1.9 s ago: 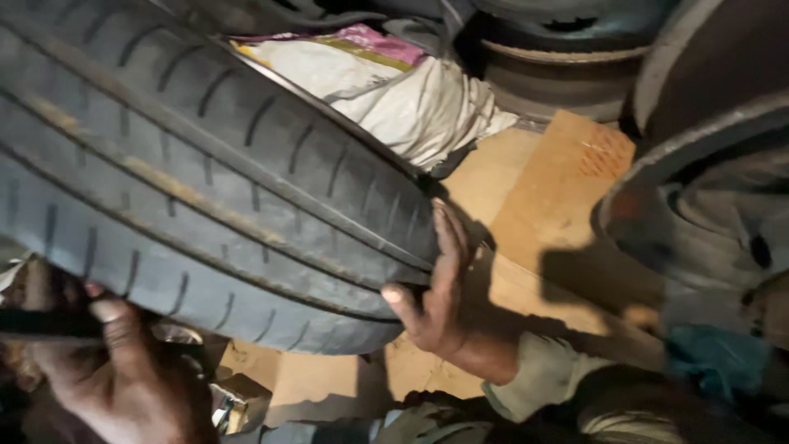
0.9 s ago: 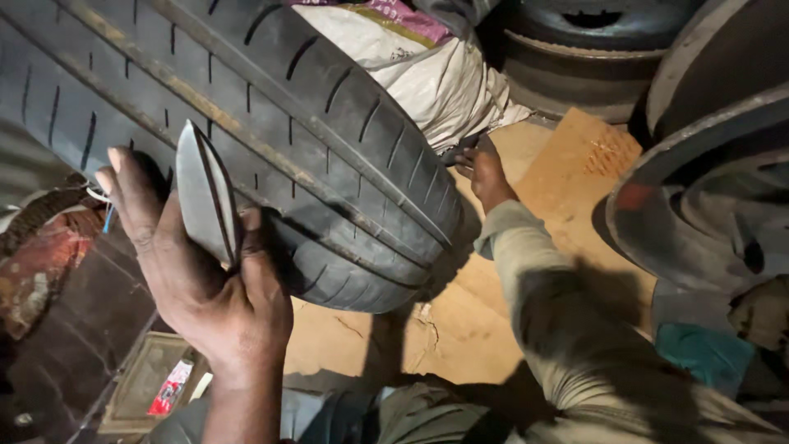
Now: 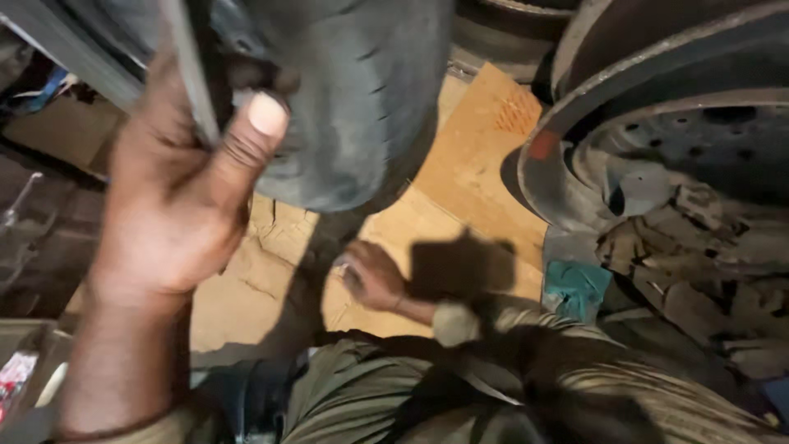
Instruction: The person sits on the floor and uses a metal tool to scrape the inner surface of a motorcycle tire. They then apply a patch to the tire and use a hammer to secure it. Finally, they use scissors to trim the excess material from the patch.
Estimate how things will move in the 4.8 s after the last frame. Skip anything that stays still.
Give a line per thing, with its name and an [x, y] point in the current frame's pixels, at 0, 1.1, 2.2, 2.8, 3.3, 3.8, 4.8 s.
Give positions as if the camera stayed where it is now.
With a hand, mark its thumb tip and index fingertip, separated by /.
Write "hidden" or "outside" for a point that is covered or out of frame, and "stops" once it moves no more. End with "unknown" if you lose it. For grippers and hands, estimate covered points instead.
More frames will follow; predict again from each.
car wheel with black tire: [271, 86] [297, 191] stops
large brass-handled scissors: [195, 86] [100, 239] outside hidden outside outside outside
large light grey rubber sheet: [350, 274] hidden outside outside outside outside outside
left hand: [271, 116]/[260, 84] [129, 239]/[135, 229] outside unknown
right hand: [343, 273]/[341, 263] [411, 389]/[418, 389] outside outside outside outside outside

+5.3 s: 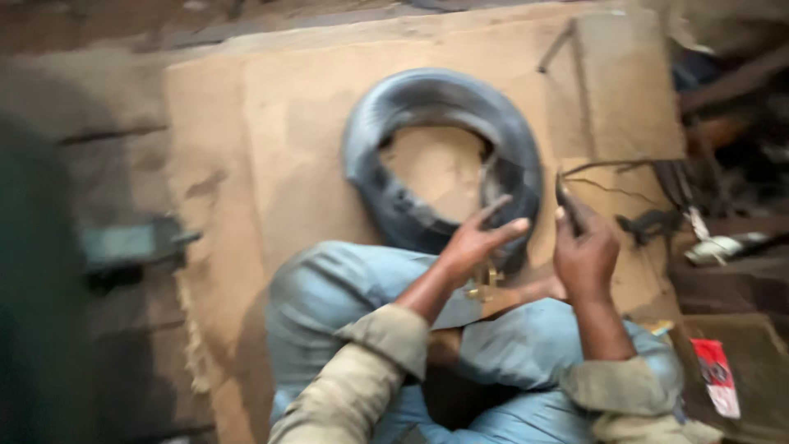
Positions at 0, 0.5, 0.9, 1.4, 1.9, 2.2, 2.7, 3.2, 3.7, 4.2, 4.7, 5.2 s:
large brass-handled scissors: [488, 241] [472, 216] [499, 235] [512, 208] [513, 214] [512, 212] [538, 224] [525, 240] [524, 244] [522, 257] [535, 255] [539, 278]
small dark rubber patch: [567, 207] [478, 193] [488, 181] [466, 183] [470, 180] [461, 181] [486, 133] [510, 162] [513, 207] [525, 194] [538, 205] [528, 205]
left hand: [521, 229]/[509, 210] [474, 190]/[484, 204] [484, 187]/[488, 202] [465, 191]/[455, 184] [478, 199]/[473, 182] [458, 201]/[456, 185] [494, 165]/[486, 156] [501, 181]/[501, 175] [504, 212]/[503, 215] [517, 208]/[511, 214] [531, 222]/[524, 224] [519, 191]/[521, 194]
right hand: [552, 221]/[554, 204] [480, 273]/[483, 266] [487, 246]/[482, 243] [495, 234]/[491, 239] [491, 240]/[509, 249] [501, 249]/[521, 243] [523, 240]/[502, 257] [521, 263]/[501, 277] [534, 271]/[511, 297] [513, 278]/[504, 286] [523, 288]/[520, 299] [534, 299]/[521, 309]

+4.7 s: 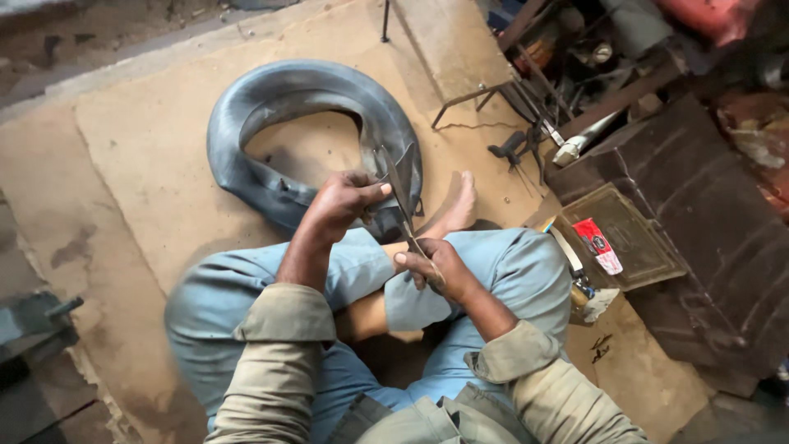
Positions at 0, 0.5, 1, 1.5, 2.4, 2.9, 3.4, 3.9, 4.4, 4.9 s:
large brass-handled scissors: [404, 220] [410, 240] [464, 175] [449, 188] [462, 191] [449, 189] stops
small dark rubber patch: [387, 170] [374, 172] [409, 200] [411, 212] [413, 219] [401, 225] [406, 240] [413, 229] [413, 214] [410, 212]
left hand: [387, 189]/[385, 193] [357, 160]/[361, 163] [383, 191]/[376, 178] [401, 201]/[402, 194] [408, 198]/[398, 193] [391, 211]/[378, 195] [401, 217]/[402, 209] [394, 211]/[396, 208] [393, 204]/[393, 198] [391, 203]/[389, 198]
right hand: [401, 255]/[405, 266] [409, 261]/[405, 276] [437, 212]/[439, 201] [427, 228]/[431, 223] [438, 226]/[440, 219] [431, 225]/[428, 221] [432, 218]/[426, 212] [435, 224]/[447, 190] [426, 222]/[428, 199] [424, 221]/[435, 192]

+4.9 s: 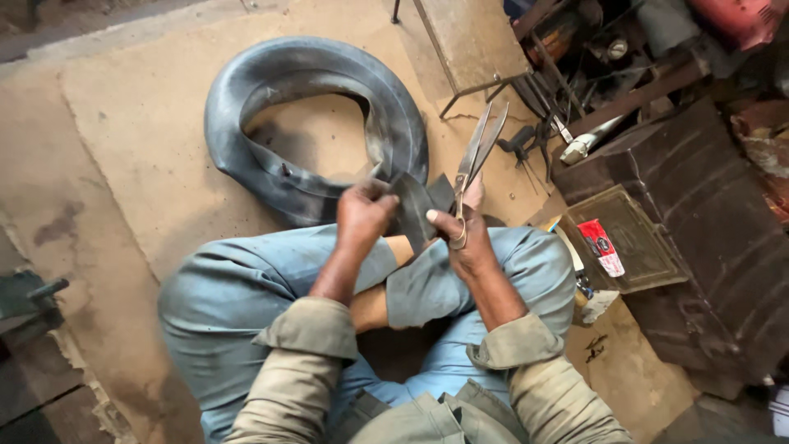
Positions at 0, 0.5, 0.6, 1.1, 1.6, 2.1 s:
large brass-handled scissors: [462, 183] [418, 253] [414, 253] [412, 206] stops
small dark rubber patch: [415, 207] [397, 155] [394, 156] [398, 160] [400, 160] [392, 159]
left hand: [395, 196]/[393, 190] [369, 172]/[371, 170] [375, 173]/[376, 171] [388, 176]/[388, 175] [393, 174]/[395, 180] [395, 179]/[399, 190]
right hand: [432, 219]/[443, 188] [421, 280]/[411, 299] [414, 277]/[408, 295] [420, 229]/[408, 255] [408, 239]/[406, 259] [408, 244]/[408, 260]

